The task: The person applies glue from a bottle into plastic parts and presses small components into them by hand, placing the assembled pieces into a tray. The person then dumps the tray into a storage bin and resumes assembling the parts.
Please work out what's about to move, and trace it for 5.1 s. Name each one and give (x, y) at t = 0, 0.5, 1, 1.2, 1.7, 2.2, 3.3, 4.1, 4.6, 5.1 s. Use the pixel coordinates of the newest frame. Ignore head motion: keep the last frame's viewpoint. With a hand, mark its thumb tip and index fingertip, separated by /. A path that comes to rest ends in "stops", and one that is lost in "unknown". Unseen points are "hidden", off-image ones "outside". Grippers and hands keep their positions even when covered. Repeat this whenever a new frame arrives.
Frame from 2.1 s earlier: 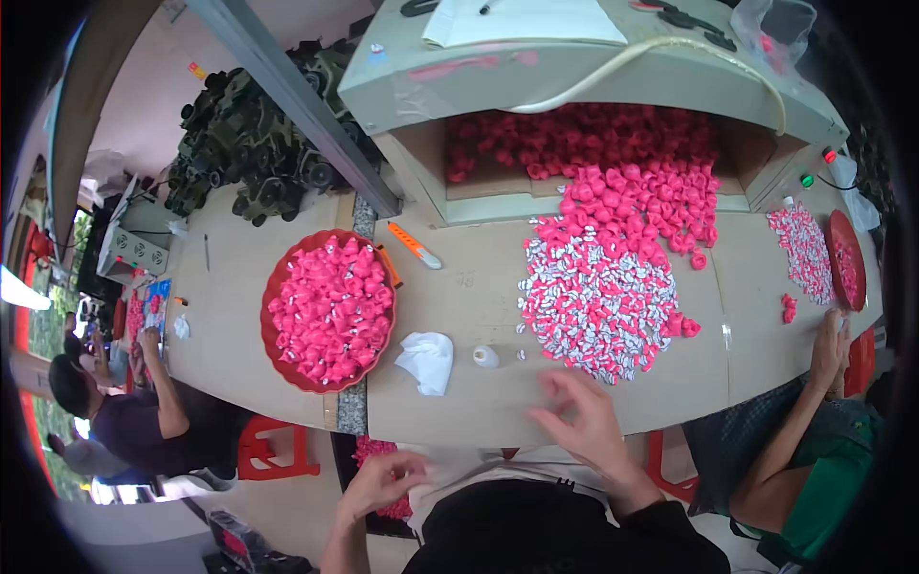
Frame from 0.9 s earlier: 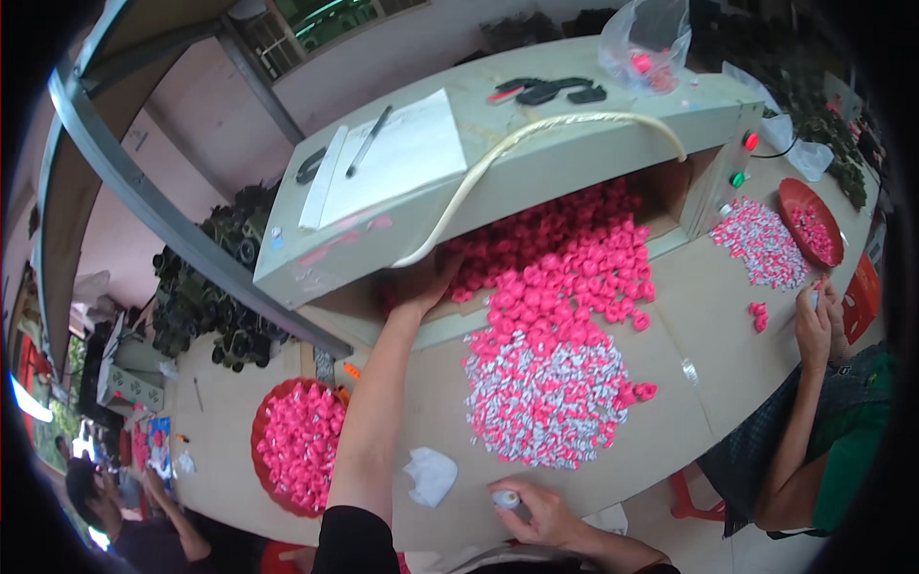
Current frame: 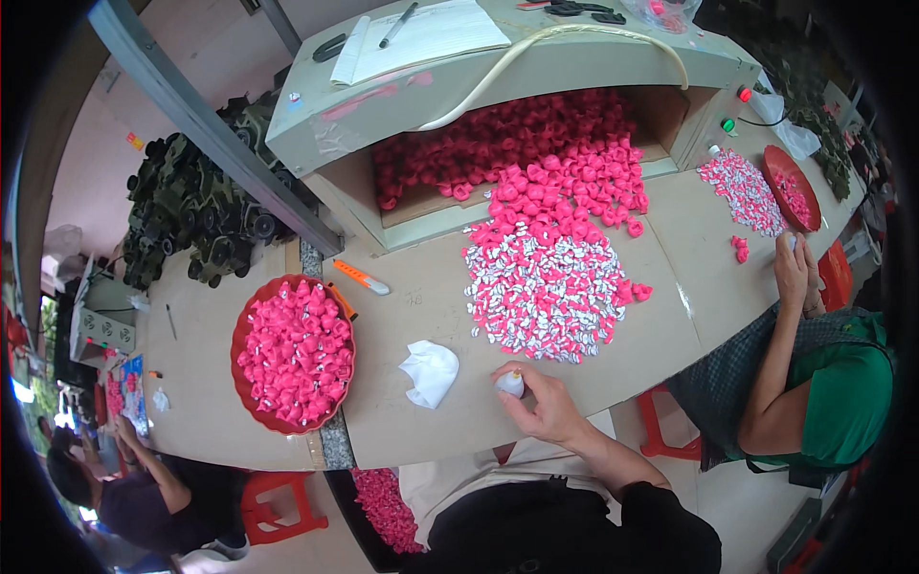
small glue bottle: (510, 385) (516, 383) (520, 383) (523, 382) (518, 378) (515, 394) (511, 393) (527, 367) (539, 395) (522, 407)
handful of pink plastic parts: hidden hidden hidden hidden hidden (459, 188) (443, 258) (445, 328) stops
left hand: outside outside (402, 566)/(411, 560) outside/(426, 568) (400, 526)/(410, 504) (477, 180)/(455, 135) (447, 259)/(440, 240) (427, 286)/(424, 263) (464, 414)/(463, 390) (489, 430)/(479, 402)
right hand: (504, 395)/(501, 376) (508, 393)/(504, 377) (513, 396)/(512, 379) (517, 391)/(515, 375) (513, 389)/(509, 369) (507, 403)/(504, 382) (505, 403)/(501, 383) (514, 382)/(521, 355) (524, 408)/(527, 380) (512, 424)/(515, 389)

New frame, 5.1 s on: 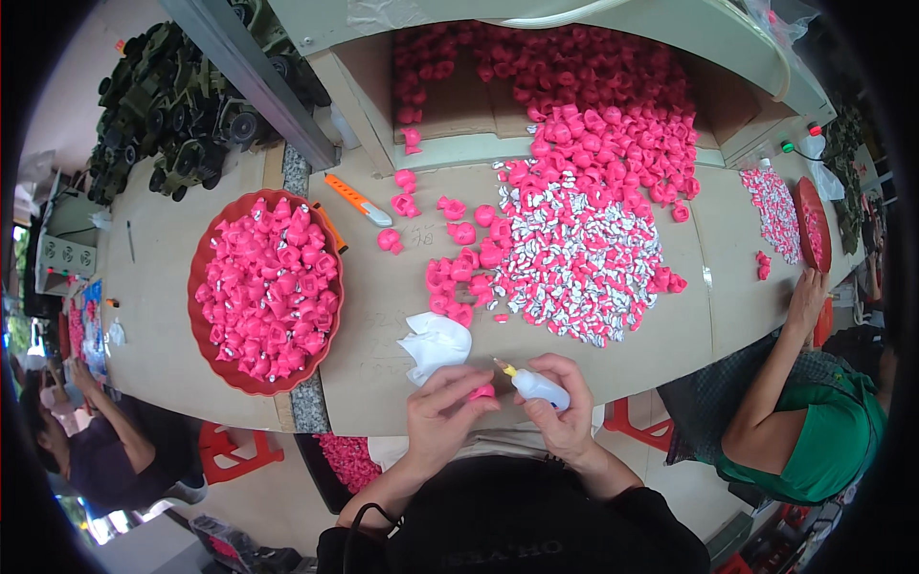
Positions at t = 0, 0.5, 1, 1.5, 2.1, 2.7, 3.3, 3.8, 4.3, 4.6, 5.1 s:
small glue bottle: (538, 387) (554, 393) (555, 412) (548, 410) (545, 410) (547, 411) (553, 403) (557, 400) (503, 359) (493, 355) (493, 355)
tiny pink and white insert: hidden hidden hidden hidden hidden hidden hidden hidden hidden (552, 327) (545, 370)
right hand: (523, 404)/(532, 364) (536, 408)/(543, 375) (536, 421)/(546, 390) (530, 418)/(540, 389) (528, 420)/(538, 390) (531, 419)/(540, 391) (537, 410)/(545, 383) (541, 408)/(551, 378) (501, 373)/(506, 343) (548, 352)/(559, 332) (547, 372)/(545, 357)

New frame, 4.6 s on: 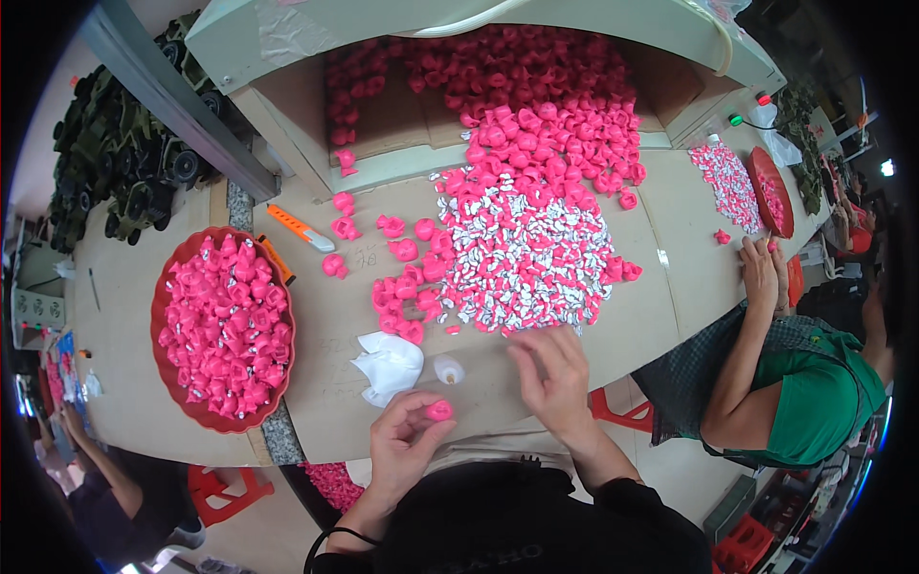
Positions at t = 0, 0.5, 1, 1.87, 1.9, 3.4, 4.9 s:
pink plastic toy part: (439, 410) (463, 409) (468, 407) (471, 410) (471, 410) (477, 417) (273, 377)
tiny pink and white insert: (507, 331) (505, 376) (480, 405) (484, 406) (484, 407) (482, 412) hidden
left hand: (449, 422)/(438, 398) (463, 420)/(455, 395) (473, 418)/(459, 394) (473, 422)/(464, 400) (473, 422)/(464, 400) (473, 424)/(472, 406) (292, 385)/(264, 360)
right hand: (507, 356)/(514, 336) (508, 377)/(503, 363) (486, 411)/(481, 400) (490, 412)/(487, 403) (489, 412)/(487, 403) (484, 417)/(481, 411) (451, 383)/(453, 353)

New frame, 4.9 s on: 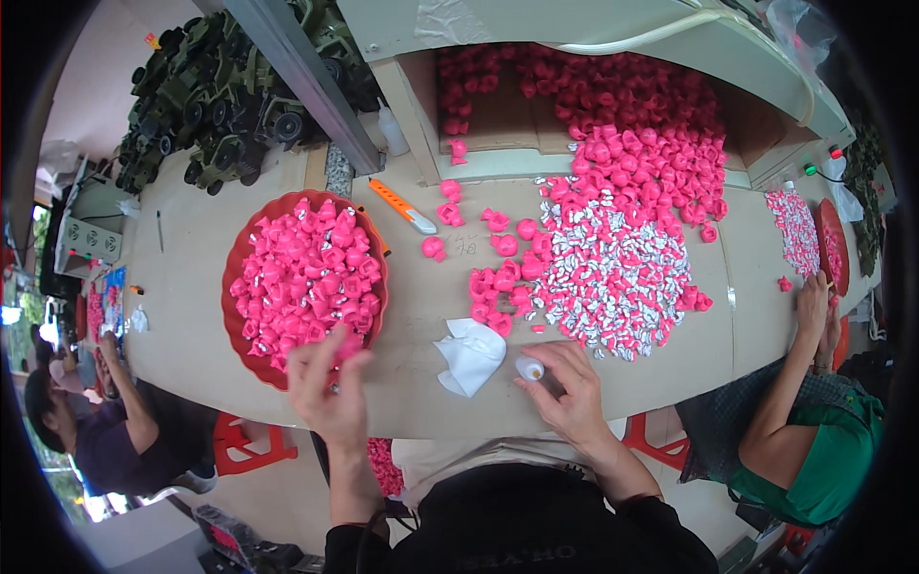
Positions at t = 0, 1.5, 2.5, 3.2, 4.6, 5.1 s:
small glue bottle: (530, 367) (578, 390) (566, 420) (566, 419) (518, 363) (518, 363)
pink plastic toy part: hidden (492, 387) (506, 393) (504, 392) (485, 404) (509, 408)
left hand: (365, 357)/(344, 328) (508, 403)/(501, 374) (515, 406)/(508, 380) (514, 405)/(507, 379) (490, 415)/(484, 387) (508, 423)/(506, 394)
right hand: (520, 380)/(529, 352) (554, 403)/(570, 370) (546, 430)/(557, 399) (545, 430)/(557, 399) (530, 373)/(536, 345) (549, 388)/(549, 373)

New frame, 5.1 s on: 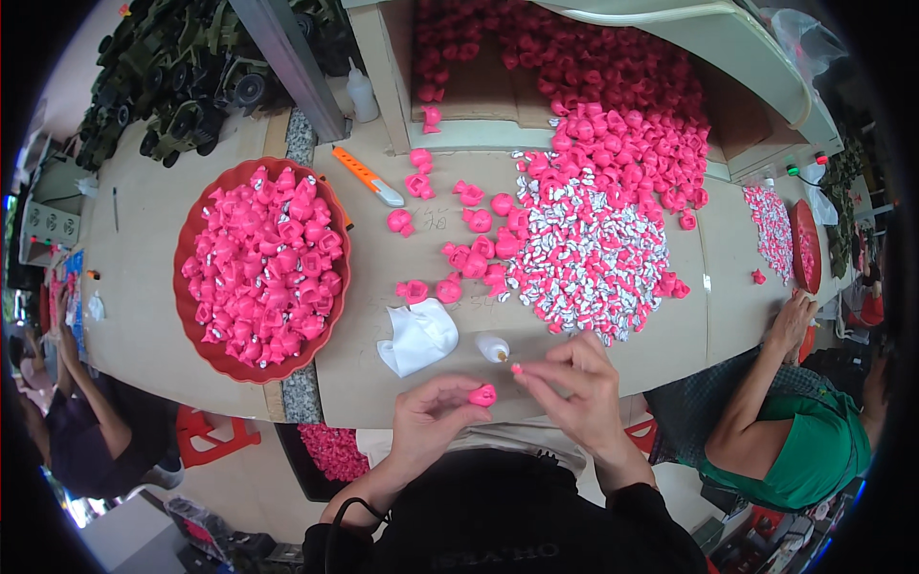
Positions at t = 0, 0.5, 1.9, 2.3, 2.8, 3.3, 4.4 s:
small glue bottle: (492, 347) (492, 347) (492, 347) (495, 348) (524, 358) (546, 393) (545, 401)
crumpled white tissue: (418, 336) (418, 336) (418, 336) (431, 337) (376, 320) stops
pink plastic toy part: (414, 291) (414, 291) (414, 291) (412, 291) (349, 351) (463, 371) (470, 372)
tiny pink and white insert: (515, 369) (501, 387) hidden hidden hidden hidden hidden
left hand: (482, 410)/(479, 380) (490, 407)/(490, 381) (347, 321)/(338, 291) (411, 308)/(414, 273) (368, 347)/(341, 337) (466, 384)/(464, 351) (468, 381)/(472, 362)
right hand: (525, 373)/(526, 358) (519, 407)/(504, 393) (518, 385)/(527, 359) (491, 364)/(499, 334) (510, 372)/(518, 342) (528, 403)/(541, 368) (525, 412)/(538, 383)

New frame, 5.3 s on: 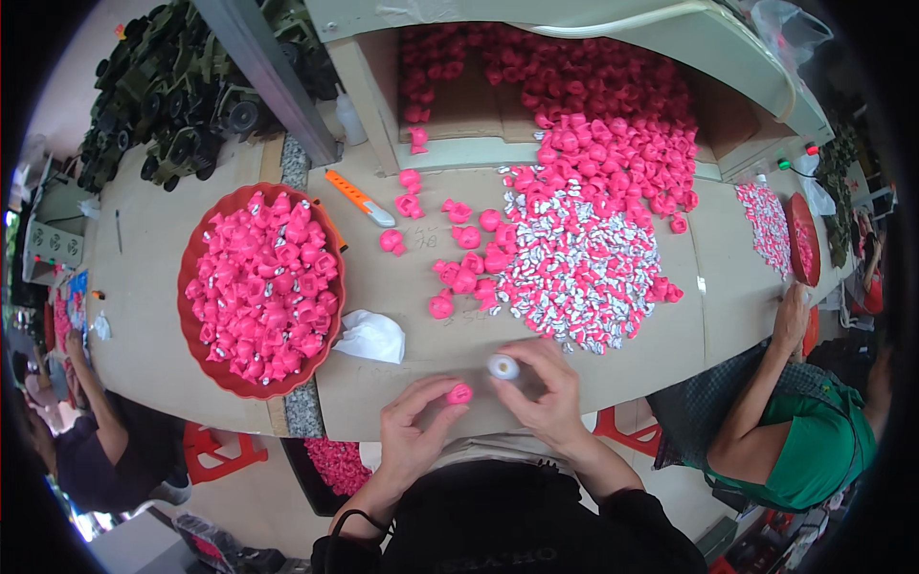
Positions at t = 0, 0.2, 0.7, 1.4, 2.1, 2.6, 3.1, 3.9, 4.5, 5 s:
small glue bottle: (503, 367) (479, 364) (481, 363) (481, 363) (481, 363) (481, 363) (481, 363) (481, 363) (483, 363) (509, 365)
pink plastic toy part: (459, 393) (453, 399) (488, 406) (491, 406) (496, 415) (503, 415) (499, 420) (483, 413) hidden hidden
pink plastic toy part: (441, 306) (441, 306) (441, 306) (441, 306) (441, 306) (441, 306) (441, 306) (441, 306) (441, 306) (465, 338)
tiny pink and white insert: hidden hidden (537, 338) (503, 402) (505, 411) hidden hidden hidden hidden hidden
left hand: (462, 408)/(457, 382) (456, 413)/(454, 388) (487, 420)/(489, 394) (488, 420)/(486, 392) (490, 423)/(497, 404) (493, 418)/(502, 400) (490, 423)/(497, 405) (478, 421)/(488, 400) (321, 328)/(298, 299) (466, 352)/(463, 323)
right hand: (497, 381)/(505, 351) (488, 380)/(497, 351) (544, 348)/(549, 337) (515, 411)/(514, 399) (516, 424)/(510, 411) (513, 420)/(511, 407) (510, 421)/(508, 413) (521, 390)/(520, 369) (480, 374)/(482, 347) (491, 379)/(500, 347)

